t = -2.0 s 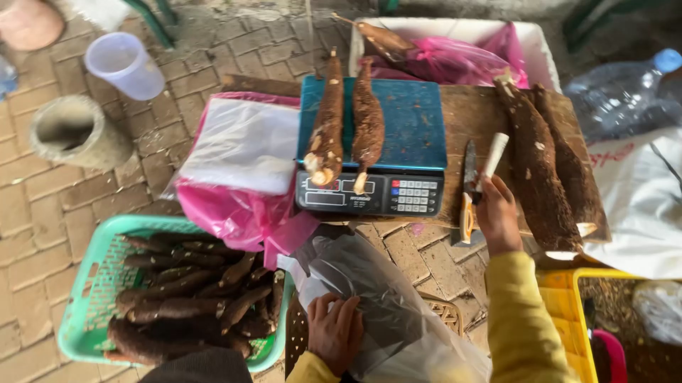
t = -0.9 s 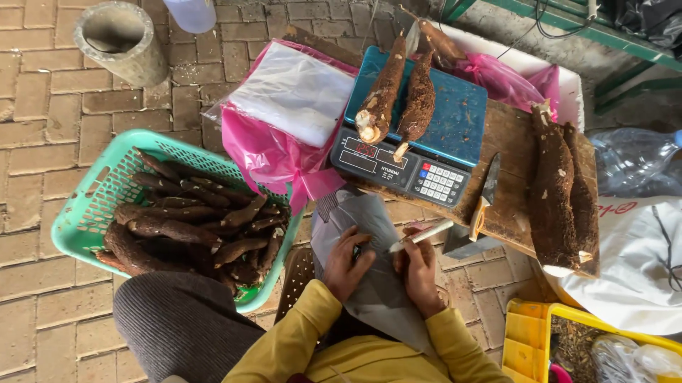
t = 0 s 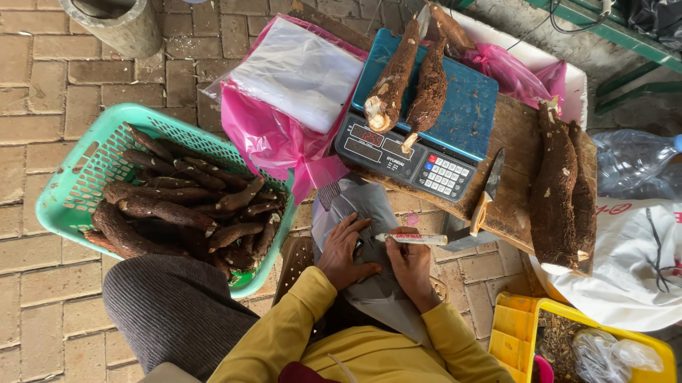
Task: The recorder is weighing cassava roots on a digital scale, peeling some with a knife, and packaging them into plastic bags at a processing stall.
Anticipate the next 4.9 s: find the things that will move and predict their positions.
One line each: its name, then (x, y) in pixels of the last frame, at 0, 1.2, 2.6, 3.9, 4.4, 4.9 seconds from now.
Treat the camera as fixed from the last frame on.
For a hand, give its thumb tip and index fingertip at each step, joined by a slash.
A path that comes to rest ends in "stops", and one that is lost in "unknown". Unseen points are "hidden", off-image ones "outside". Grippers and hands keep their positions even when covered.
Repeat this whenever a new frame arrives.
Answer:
white marker pen: (411, 238) (422, 233) (409, 214) (422, 212) (404, 222) (407, 224)
left hand: (377, 270)/(363, 235) (375, 269)/(356, 237) (380, 269)/(354, 235) (381, 269)/(353, 233) (379, 274)/(354, 237) (364, 245)/(358, 237)
right hand: (391, 240)/(394, 237) (402, 235)/(400, 233) (390, 219)/(392, 217) (397, 215)/(395, 215) (379, 232)/(379, 228) (379, 234)/(376, 231)

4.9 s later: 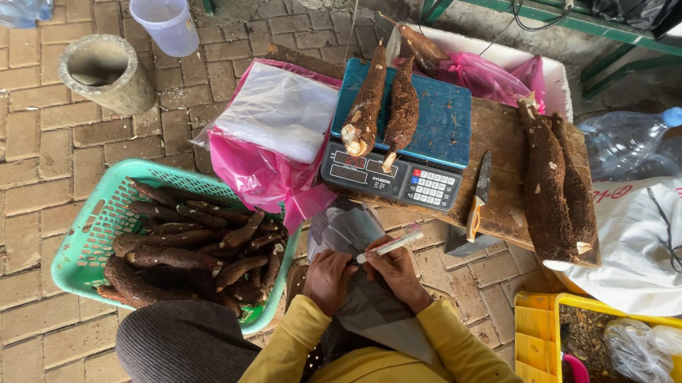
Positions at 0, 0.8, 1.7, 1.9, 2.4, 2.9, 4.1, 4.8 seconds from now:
white marker pen: (388, 247) (511, 186) (516, 190) stops
clear plastic bag: (368, 282) (379, 276) (384, 281) (386, 250) (381, 264) (396, 292) (341, 255) (345, 265)
short tapered cassava root: (402, 112) (402, 112) (402, 112) (402, 112) (402, 112) (402, 112) (413, 124) (394, 226)
left hand: (356, 268)/(349, 261) (331, 243)/(317, 233) (362, 271)/(364, 265) (338, 264)/(336, 262) (343, 271)/(349, 260) (350, 274)/(340, 258) (278, 318)/(283, 260) (307, 294)/(310, 239)
right hand: (369, 256)/(367, 253) (510, 197)/(515, 194) (376, 288)/(378, 282) (448, 232)/(441, 229) (435, 257)/(419, 249) (399, 280)/(397, 270) (425, 128)/(419, 134) (385, 273)/(375, 213)

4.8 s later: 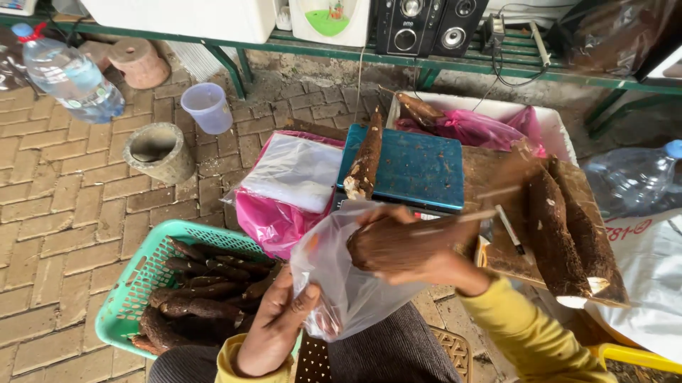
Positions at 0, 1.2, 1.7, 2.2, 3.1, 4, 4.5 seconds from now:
clear plastic bag: (346, 271) hidden hidden (390, 284) (381, 283) (370, 280) (381, 284)
short tapered cassava root: (389, 243) hidden hidden (394, 273) (372, 309) hidden hidden
cassava root with knobby cut end: (365, 157) (384, 156) (416, 158) (527, 137) (407, 289) hidden hidden
right hand: (381, 283)/(369, 227) (363, 164)/(396, 170) (422, 176)/(407, 175) (480, 244)/(433, 165) (458, 286)/(481, 281) (384, 353)/(373, 338) (433, 312)/(439, 305)

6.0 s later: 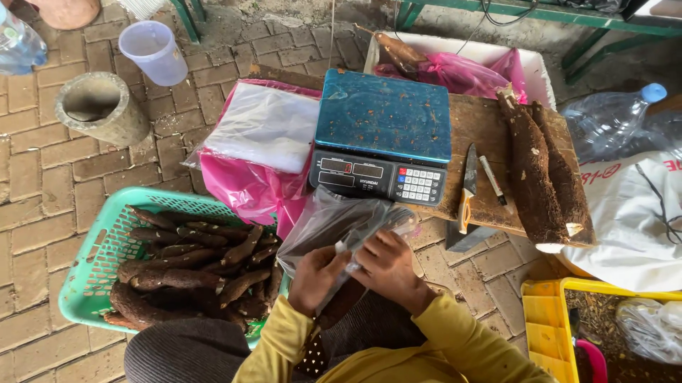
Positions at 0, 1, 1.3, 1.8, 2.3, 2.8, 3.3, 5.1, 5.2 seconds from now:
clear plastic bag: (343, 236) (337, 240) (335, 240) (330, 244) (338, 235) (378, 216) (474, 180) (424, 48) (422, 44)
left hand: (347, 254)/(345, 266) (333, 254)/(330, 256) (334, 254)/(334, 255) (343, 274)/(341, 257) (345, 249)/(339, 258) (403, 219)/(414, 222) (480, 264)/(487, 236) unknown
right hand: (344, 257)/(356, 255) (359, 256)/(370, 253) (355, 261)/(350, 260) (346, 260)/(345, 254) (407, 253)/(408, 273) (405, 246)/(378, 248) (420, 285)/(401, 283) (445, 53)/(445, 58) (450, 49)/(450, 53)

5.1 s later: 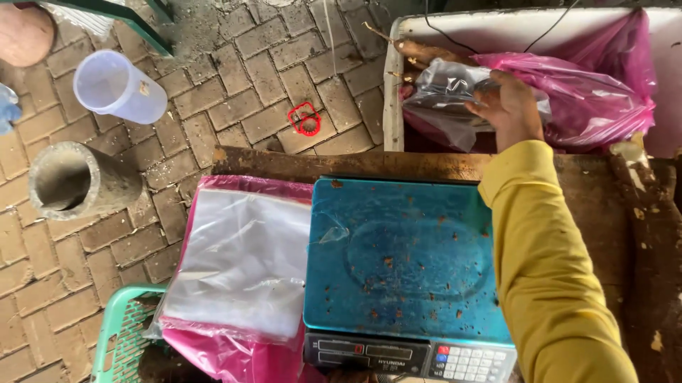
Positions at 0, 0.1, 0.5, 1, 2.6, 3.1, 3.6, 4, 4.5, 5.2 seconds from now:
clear plastic bag: (458, 101) (455, 105) (398, 336) stops
large long cassava root: (652, 250) (652, 250) (652, 250) hidden outside (665, 212) (624, 306) (471, 290) (435, 274) (469, 273)
right hand: (494, 72)/(493, 72) (505, 71)/(502, 70) (593, 235)/(566, 239) outside outside (645, 323)/outside outside/(631, 364) outside/(504, 340) outside/(485, 312) outside/(548, 364)

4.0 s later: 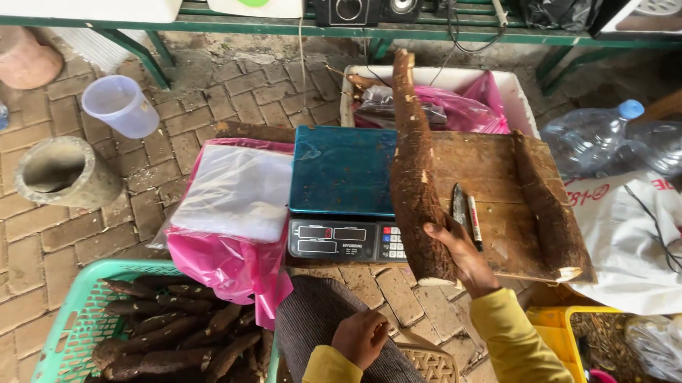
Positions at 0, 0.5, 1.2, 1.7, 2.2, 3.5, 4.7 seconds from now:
large long cassava root: (417, 176) (398, 177) (417, 183) (438, 185) (441, 183) (439, 173) hidden
left hand: (383, 319)/(382, 322) (377, 314)/(376, 317) (373, 310)/(374, 310) (373, 308)/(376, 307) (375, 307)/(377, 305) (371, 306)/(373, 304) (146, 364)/(150, 360)
right hand: (429, 228)/(434, 206) (414, 209)/(425, 204) (474, 243)/(463, 245) (425, 237)/(451, 207) (446, 223)/(454, 207) (501, 248)/(506, 235) outside/(277, 371)

